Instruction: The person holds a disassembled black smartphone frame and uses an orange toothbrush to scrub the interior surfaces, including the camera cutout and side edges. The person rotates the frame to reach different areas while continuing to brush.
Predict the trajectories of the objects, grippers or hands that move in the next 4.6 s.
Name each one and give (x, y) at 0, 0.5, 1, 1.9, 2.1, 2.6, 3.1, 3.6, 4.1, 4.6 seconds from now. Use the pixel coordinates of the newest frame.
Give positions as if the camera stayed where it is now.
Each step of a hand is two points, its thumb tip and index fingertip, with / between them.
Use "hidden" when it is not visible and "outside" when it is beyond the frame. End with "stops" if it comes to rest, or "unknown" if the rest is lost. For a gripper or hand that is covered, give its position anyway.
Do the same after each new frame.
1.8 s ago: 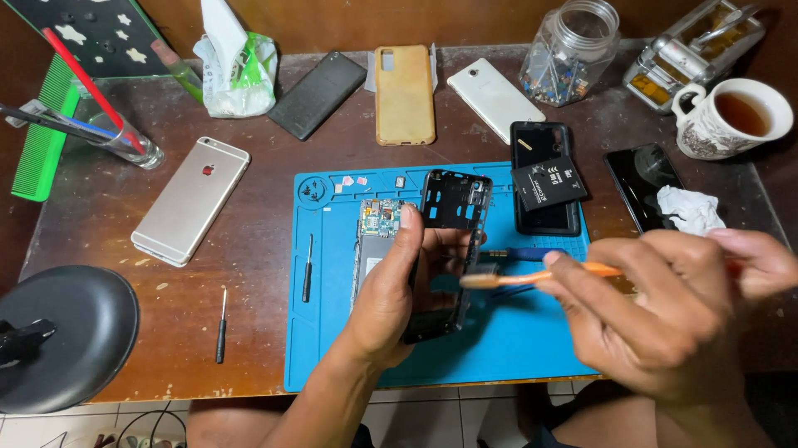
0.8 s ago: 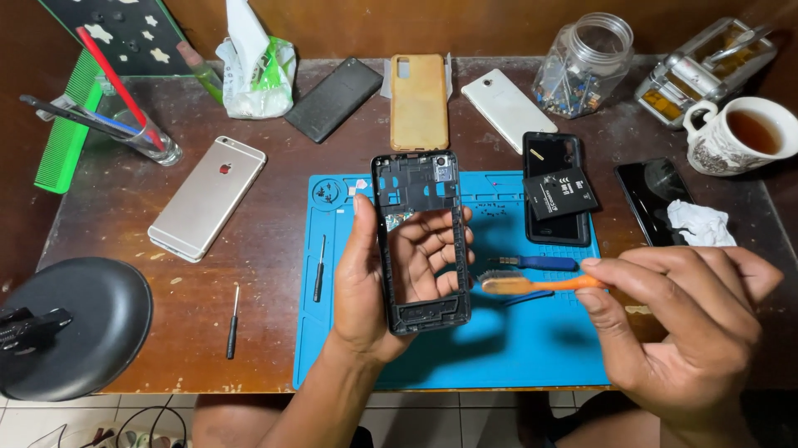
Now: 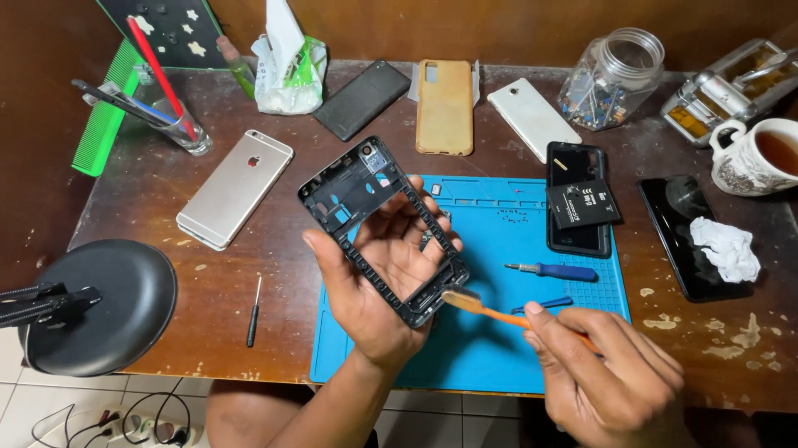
black smartphone frame: (384, 233) (385, 235) (402, 241) (477, 279) (449, 264) (447, 267) (446, 273) (432, 264) (438, 265) (448, 266)
orange toothbrush: (521, 322) (528, 294) (529, 308) (559, 257) (540, 286) (534, 285) (524, 287) (528, 283) (526, 286) (530, 276)
left hand: (312, 238)/(406, 197) (311, 249)/(401, 197) (329, 241)/(415, 185) (421, 263)/(494, 237) (386, 255)/(450, 213) (386, 272)/(442, 219) (387, 285)/(428, 223) (371, 275)/(420, 215) (376, 271)/(428, 216) (386, 265)/(438, 210)
right hand: (537, 325)/(526, 307) (542, 298)/(542, 285) (543, 316)/(539, 294) (572, 262)/(574, 253) (557, 283)/(556, 286) (546, 285)/(547, 281) (530, 294)/(535, 282) (539, 312)/(540, 292) (537, 311)/(539, 295) (537, 293)/(538, 289)

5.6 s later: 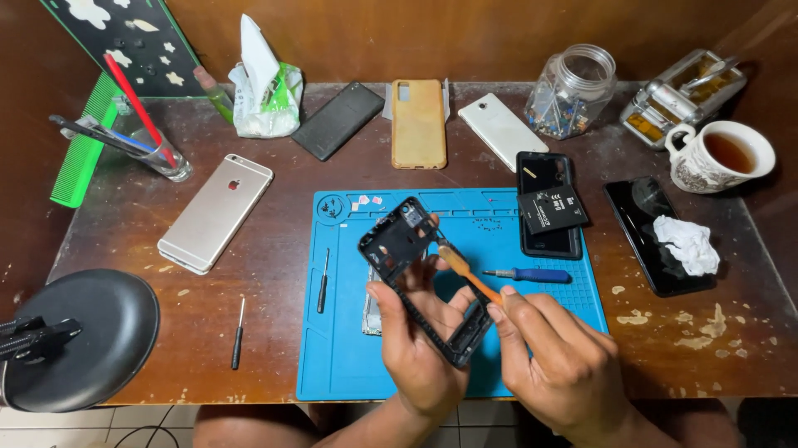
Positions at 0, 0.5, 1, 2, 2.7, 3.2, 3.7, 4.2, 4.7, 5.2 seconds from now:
black smartphone frame: (426, 281) (403, 263) (461, 278) (483, 295) (488, 303) (480, 298) (483, 290) (480, 290) (478, 290) (471, 287)
orange toothbrush: (495, 299) (495, 305) (533, 280) (517, 268) (505, 293) (525, 276) (530, 271) (534, 277) (514, 295) (507, 305)
left hand: (372, 289)/(417, 230) (345, 274)/(390, 223) (405, 273)/(457, 235) (423, 271)/(447, 219) (427, 261)/(470, 216) (419, 259)/(458, 211) (422, 258)/(451, 208) (417, 258)/(451, 208) (413, 255)/(449, 210) (406, 256)/(440, 206)
right hand: (500, 305)/(501, 295) (501, 313)/(501, 308) (538, 296)/(539, 284) (541, 287)/(529, 277) (534, 304)/(519, 309) (546, 289)/(544, 294) (557, 285)/(545, 279) (568, 280)/(551, 296) (538, 304)/(537, 315) (526, 318)/(528, 318)

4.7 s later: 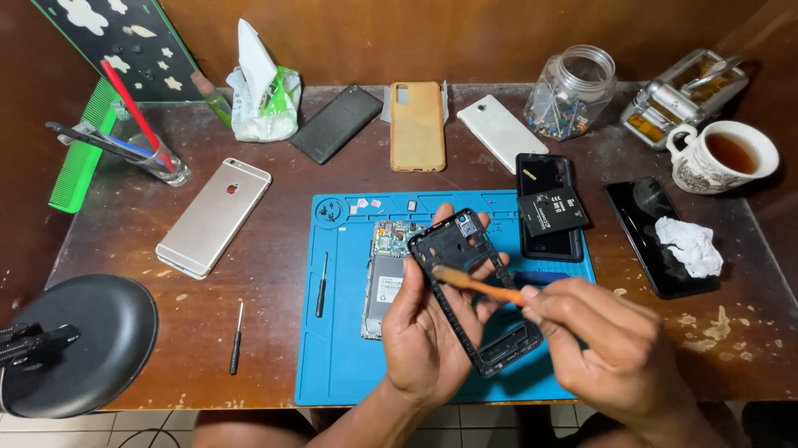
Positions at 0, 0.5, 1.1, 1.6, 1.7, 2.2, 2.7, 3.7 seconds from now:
black smartphone frame: (475, 291) (468, 289) (471, 283) (488, 302) (492, 302) (483, 294) (475, 287) (497, 306)
orange toothbrush: (511, 296) (504, 306) (518, 289) (500, 316) (525, 293) (506, 304) (547, 287) (598, 320)
left hand: (410, 257)/(446, 211) (403, 258)/(437, 207) (397, 245)/(441, 211) (417, 258)/(462, 214) (424, 260)/(470, 217) (416, 258)/(454, 213) (398, 254)/(439, 210) (463, 260)/(441, 275)
right hand: (536, 306)/(535, 316) (524, 320)/(526, 320) (540, 297)/(535, 289) (519, 323)/(515, 324) (542, 298)/(540, 303) (526, 314)/(525, 320) (542, 307)/(552, 286) (559, 322)/(566, 286)

